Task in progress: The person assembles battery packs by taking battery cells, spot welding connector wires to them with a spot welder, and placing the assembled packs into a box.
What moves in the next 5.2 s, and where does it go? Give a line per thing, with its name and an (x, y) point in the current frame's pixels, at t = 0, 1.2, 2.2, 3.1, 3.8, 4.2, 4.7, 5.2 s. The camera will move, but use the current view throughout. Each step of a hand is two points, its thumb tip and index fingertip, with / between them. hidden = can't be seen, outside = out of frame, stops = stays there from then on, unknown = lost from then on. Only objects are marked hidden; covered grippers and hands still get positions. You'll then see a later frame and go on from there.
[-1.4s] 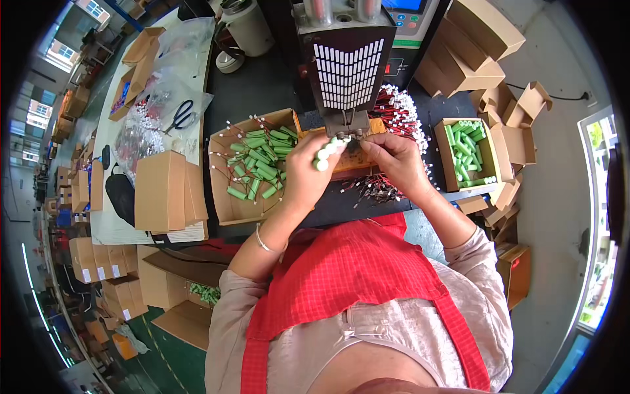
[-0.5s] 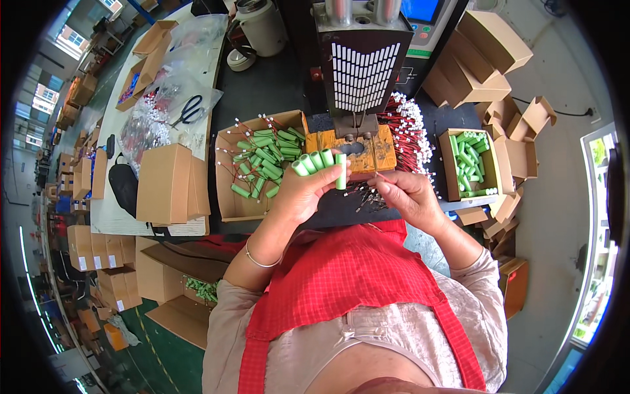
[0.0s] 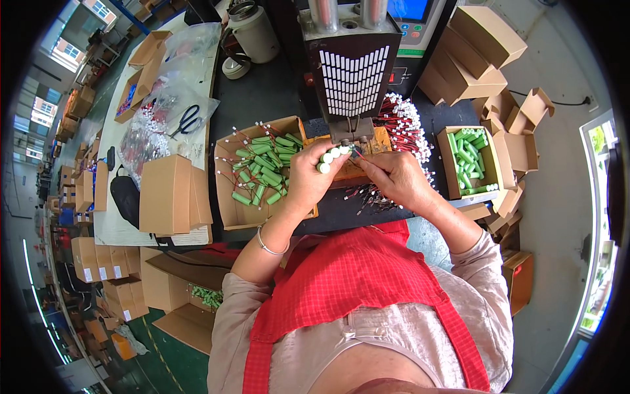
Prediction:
bunch of green battery cells: (333, 157) (291, 165) (341, 153) (320, 163) (341, 155) (298, 149) (294, 166) (346, 175)
red and black connector wire: hidden (428, 137) (363, 155) (356, 193) (360, 149) hidden hidden hidden
red and black connector wire: hidden hidden hidden hidden hidden hidden (415, 144) (371, 196)
left hand: (347, 158)/(341, 146) (312, 165)/(309, 150) (350, 157)/(345, 145) (338, 169)/(337, 150) (351, 156)/(344, 147) (310, 148)/(304, 135) (314, 166)/(312, 152) (365, 179)/(365, 165)
right hand: (366, 164)/(364, 161) (432, 146)/(436, 147) (368, 158)/(368, 162) (366, 195)/(361, 187) (367, 155)/(364, 160) (411, 129)/(409, 127) (420, 150)/(427, 150) (381, 192)/(379, 189)

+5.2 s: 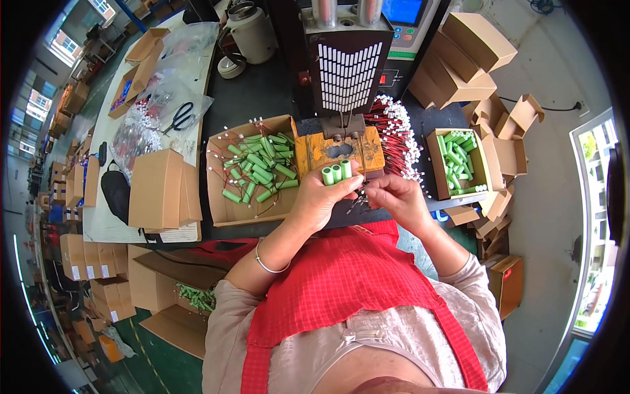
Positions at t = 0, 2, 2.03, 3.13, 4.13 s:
bunch of green battery cells: (337, 173) (329, 149) (330, 150) (304, 168) (334, 152)
red and black connector wire: (361, 195) (347, 147) (348, 147) hidden hidden
red and black connector wire: hidden hidden hidden (418, 135) (354, 153)
left hand: (355, 177)/(355, 164) (339, 152)/(335, 144) (339, 152)/(335, 144) (319, 172)/(319, 153) (345, 155)/(339, 143)
right hand: (370, 191)/(369, 188) (352, 151)/(351, 153) (352, 151)/(351, 153) (425, 145)/(426, 145) (358, 155)/(359, 160)

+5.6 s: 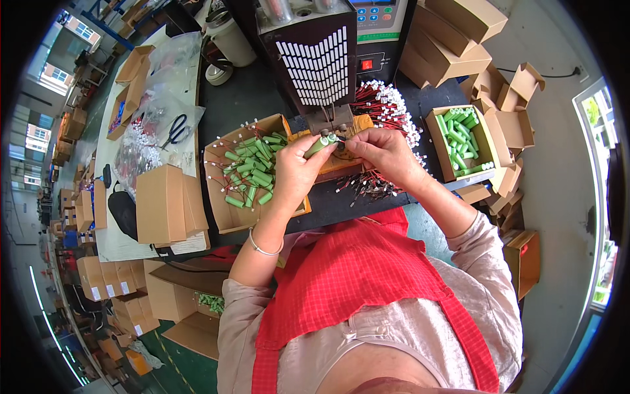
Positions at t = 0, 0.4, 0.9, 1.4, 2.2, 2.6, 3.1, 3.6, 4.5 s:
bunch of green battery cells: (321, 145) (324, 142) (243, 159) (302, 151) (334, 137) (329, 143) (332, 142) (331, 136) hidden
red and black connector wire: hidden hidden hidden (419, 123) (361, 150) (356, 159) (342, 143) (339, 138) hidden
left hand: (332, 147)/(327, 141) (334, 145)/(329, 140) (253, 155)/(249, 144) (309, 158)/(303, 140) (338, 145)/(333, 135) (335, 151)/(332, 144) (330, 149)/(325, 138) (328, 145)/(325, 138) (352, 191)/(357, 183)
right hand: (350, 144)/(350, 149) (346, 139)/(347, 146) (409, 157)/(411, 153) (421, 131)/(423, 126) (366, 150)/(367, 153) (364, 164)/(367, 164) (346, 144)/(345, 151) (344, 143)/(343, 147) (455, 139)/(465, 127)

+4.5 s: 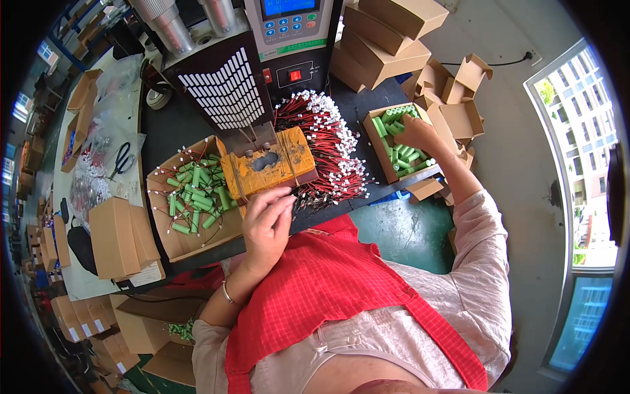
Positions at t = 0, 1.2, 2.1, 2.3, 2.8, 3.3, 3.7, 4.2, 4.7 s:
bunch of green battery cells: hidden (373, 188) (363, 187) (363, 188) (360, 189) (333, 209) (312, 219) (280, 200) (267, 199)
red and black connector wire: hidden hidden hidden hidden hidden hidden (362, 121) (310, 207) (304, 216)
left hand: (289, 207)/(292, 199) (385, 182)/(386, 171) (377, 184)/(376, 178) (376, 181)/(378, 174) (364, 174)/(368, 169) (349, 210)/(348, 199) (325, 217)/(326, 210) (296, 195)/(294, 185) (288, 199)/(288, 189)
right hand: (397, 139)/(407, 126) (400, 135)/(401, 132) (403, 156)/(390, 136) (404, 152)/(401, 136) (374, 178)/(368, 170) (364, 157)/(361, 151) (376, 136)/(373, 131) (318, 215)/(312, 211) (313, 217)/(303, 215)

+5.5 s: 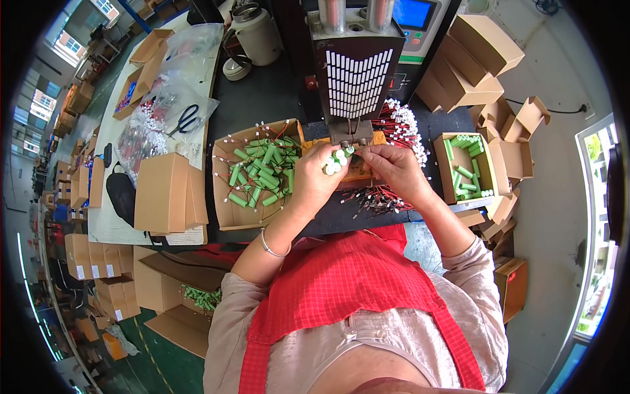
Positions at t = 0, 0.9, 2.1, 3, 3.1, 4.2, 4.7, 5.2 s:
bunch of green battery cells: (338, 160) (314, 174) (330, 161) (245, 166) (246, 166) (338, 158) (337, 156) (332, 161)
red and black connector wire: hidden hidden hidden hidden hidden (370, 168) (365, 169) (357, 163)
left hand: (346, 162)/(338, 150) (340, 173)/(333, 162) (347, 163)/(336, 150) (245, 147)/(246, 144) (246, 148)/(247, 144) (350, 160)/(345, 149) (348, 159)/(340, 149) (346, 165)/(341, 152)
right hand: (366, 153)/(363, 162) (361, 152)/(357, 159) (361, 161)/(361, 158) (431, 141)/(432, 136) (432, 140)/(432, 135) (372, 158)/(372, 171) (371, 168)/(367, 166) (366, 173)/(364, 168)

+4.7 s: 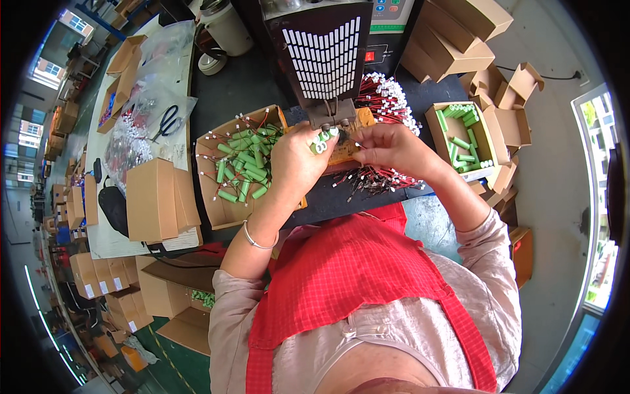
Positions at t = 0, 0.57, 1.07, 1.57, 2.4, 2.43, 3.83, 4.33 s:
bunch of green battery cells: (323, 139) (318, 145) (321, 143) (248, 144) (294, 163) (300, 162) (296, 160) (265, 184)
red and black connector wire: (354, 150) (345, 144) (346, 131) hidden hidden hidden hidden hidden
red and black connector wire: hidden hidden hidden hidden (428, 118) (430, 116) hidden (328, 171)
left hand: (335, 141)/(325, 131) (333, 147)/(327, 134) (335, 139)/(326, 132) (271, 138)/(253, 118) (313, 161)/(310, 146) (322, 163)/(317, 146) (318, 159)/(313, 146) (285, 180)/(280, 167)
right hand: (360, 148)/(356, 147) (355, 154)/(353, 149) (353, 134)/(353, 142) (413, 123)/(411, 119) (439, 135)/(439, 134) (442, 132)/(442, 133) (336, 210)/(336, 204) (332, 189)/(336, 189)

